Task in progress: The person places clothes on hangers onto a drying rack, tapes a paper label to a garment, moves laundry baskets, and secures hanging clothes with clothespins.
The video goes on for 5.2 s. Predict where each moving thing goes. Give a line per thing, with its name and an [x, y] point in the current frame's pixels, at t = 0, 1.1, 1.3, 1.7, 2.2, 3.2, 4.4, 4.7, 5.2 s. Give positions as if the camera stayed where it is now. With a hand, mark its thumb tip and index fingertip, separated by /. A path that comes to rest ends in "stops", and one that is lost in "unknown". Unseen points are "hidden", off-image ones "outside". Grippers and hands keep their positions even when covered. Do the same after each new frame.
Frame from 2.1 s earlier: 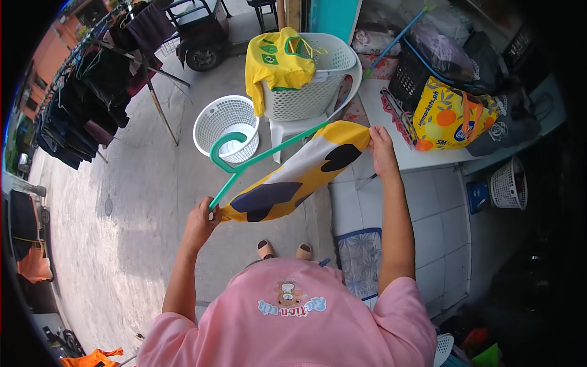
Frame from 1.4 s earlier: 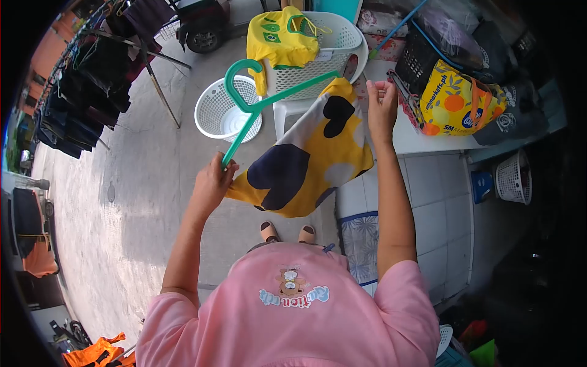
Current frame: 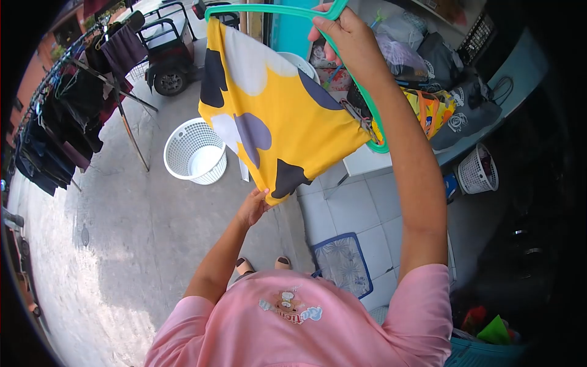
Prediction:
yellow heart-print cloth on green hanger: [275, 124] [302, 179] [301, 171] [303, 165] [305, 175] [338, 190] outside outside outside
left hand: [267, 188]/[273, 184] [234, 151]/[223, 153] [229, 153]/[220, 157] [234, 160]/[227, 164] [230, 160]/[221, 164] [257, 154]/[247, 153] outside outside outside
right hand: [318, 20]/[314, 14] [382, 132]/[391, 123] [392, 154]/[393, 152] [372, 136]/[367, 137] [371, 131]/[373, 122] [409, 174]/[419, 162] outside outside outside

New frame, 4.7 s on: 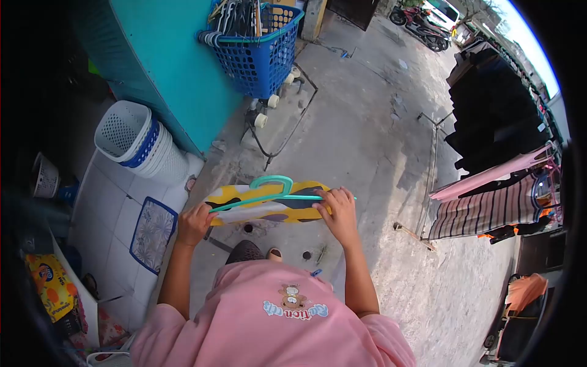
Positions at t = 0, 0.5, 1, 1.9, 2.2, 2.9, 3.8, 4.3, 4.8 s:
yellow heart-print cloth on green hanger: [268, 204] [332, 143] [347, 87] [327, 38] [313, 38] [327, 46] [349, 82] [375, 111] [360, 140]
pale clothespin: hidden hidden hidden hidden hidden hidden [326, 63] [356, 119] hidden
left hand: [215, 212]/[206, 210] [322, 125]/[323, 119] [344, 88]/[345, 88] [331, 41]/[329, 38] [322, 42]/[318, 41] [343, 44]/[342, 46] [350, 91]/[347, 96] [366, 110]/[366, 119] [347, 149]/[348, 159]
right hand: [315, 209]/[319, 192] [360, 142]/[361, 139] [372, 90]/[373, 86] [362, 25]/[347, 28] [326, 13]/[323, 18] [278, 53]/[278, 54] [323, 62]/[323, 64] [356, 115]/[356, 117] [336, 163]/[337, 167]

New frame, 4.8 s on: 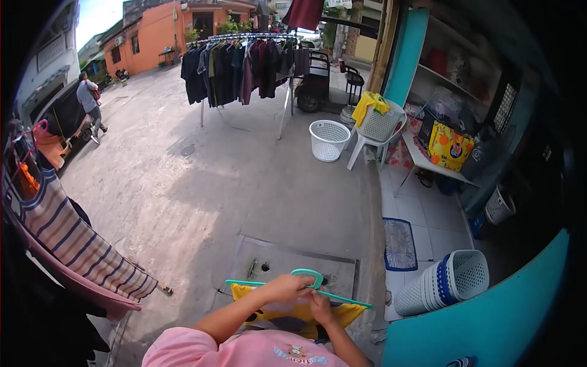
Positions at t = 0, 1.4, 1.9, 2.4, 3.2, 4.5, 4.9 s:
yellow heart-print cloth on green hanger: [293, 312] [332, 155] [327, 134] [325, 119] [318, 89] [297, 61] [296, 63]
yellow Brazil shirt on yellow hanger: [371, 106] [371, 106] [371, 106] [371, 106] [370, 107] [358, 86] [351, 82]
pale clothespin: hidden hidden hidden hidden [321, 72] [299, 48] [298, 49]
left hand: [313, 291]/[307, 287] [321, 140]/[320, 139] [314, 120]/[314, 119] [312, 101]/[311, 102] [307, 76]/[307, 78] [289, 50]/[288, 52] [287, 52]/[286, 53]
right hand: [308, 294]/[306, 291] [321, 143]/[323, 138] [330, 117]/[333, 117] [339, 104]/[342, 104] [387, 108]/[391, 110] [379, 83]/[380, 85] [371, 81]/[372, 82]

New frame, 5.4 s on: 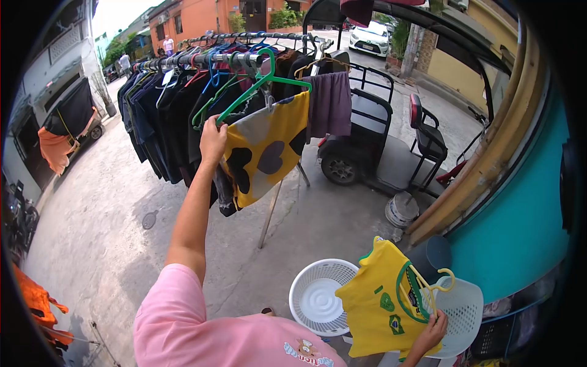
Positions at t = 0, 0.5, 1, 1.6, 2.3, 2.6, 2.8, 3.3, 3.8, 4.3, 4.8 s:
yellow heart-print cloth on green hanger: [266, 147] [252, 149] [252, 149] [252, 149] [252, 149] [252, 149] [252, 149] hidden hidden hidden hidden
yellow Brazil shirt on yellow hanger: [387, 301] [363, 299] [299, 305] [197, 287] [146, 249] [132, 220] [127, 204] [119, 181] [116, 163] [122, 145] [132, 129]
left hand: [223, 124]/[218, 117] [203, 153]/[193, 141] [232, 308]/[232, 304] [175, 339]/[176, 337] [137, 304]/[138, 303] [126, 283]/[127, 283] [127, 283]/[129, 284] [97, 228]/[99, 228] [102, 202]/[103, 203] [102, 181]/[103, 182] [124, 125]/[127, 126]
right hand: [434, 317]/[438, 314] [400, 315]/[404, 311] [333, 318]/[335, 313] [200, 280]/[201, 275] [132, 232]/[137, 231] [122, 201]/[125, 201] [117, 190]/[119, 190] [110, 169]/[112, 168] [112, 150]/[113, 150] [117, 134]/[118, 133] [127, 121]/[127, 122]

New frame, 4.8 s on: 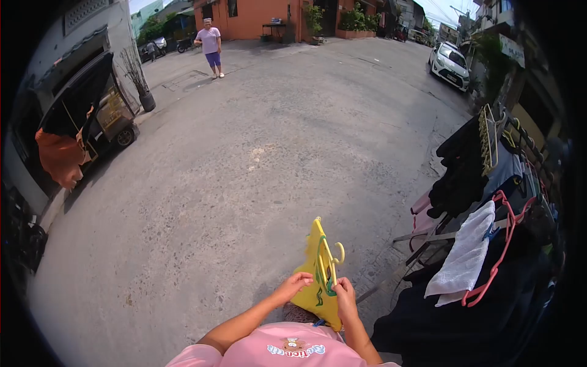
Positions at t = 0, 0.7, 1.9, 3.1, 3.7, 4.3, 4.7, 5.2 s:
yellow Brazil shirt on yellow hanger: [317, 275] [361, 186] [406, 119] [479, 157] [503, 172] [518, 187] [522, 197] [523, 204]
left hand: [307, 281]/[309, 278] [366, 195]/[366, 196] [415, 126]/[415, 127] [480, 152]/[483, 157] [505, 170]/[508, 176] [519, 186]/[521, 193] [522, 194]/[523, 201] [526, 205]/[527, 211]
right hand: [334, 286]/[334, 285] [363, 199]/[365, 201] [409, 135]/[410, 135] [482, 169]/[483, 171] [499, 183]/[501, 187] [513, 198]/[514, 200] [516, 205]/[517, 207] [539, 193]/[541, 193]

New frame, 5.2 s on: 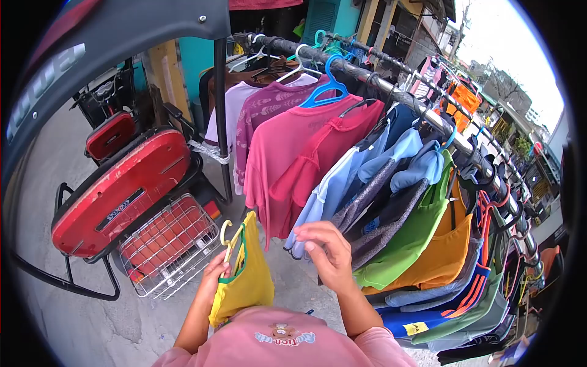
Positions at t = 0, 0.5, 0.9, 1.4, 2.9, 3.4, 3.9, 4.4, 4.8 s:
yellow Brazil shirt on yellow hanger: [243, 277] [222, 261] [216, 252] [223, 250] [247, 257] [236, 227] [302, 159] [305, 159] [311, 146]
pink shirt on blue hanger: [280, 151] [273, 162] [283, 155] [272, 144] [280, 135] stops
dark red top on black hanger: [316, 161] [316, 161] [316, 161] [316, 161] [316, 161] [343, 161] [344, 165] [332, 163] [332, 163]
left hand: [229, 265]/[231, 251] [213, 254]/[216, 240] [205, 250]/[208, 236] [210, 253]/[214, 239] [238, 256]/[244, 244] [238, 203]/[250, 187] [330, 97]/[336, 93] [340, 97]/[344, 99] [323, 88]/[323, 73]
right hand: [308, 242]/[303, 233] [312, 74]/[339, 86] [318, 90]/[321, 91] [302, 83]/[309, 81] [260, 164]/[254, 154] [315, 180]/[332, 174] [309, 198]/[327, 192] [288, 229]/[294, 221] [281, 279]/[280, 273]

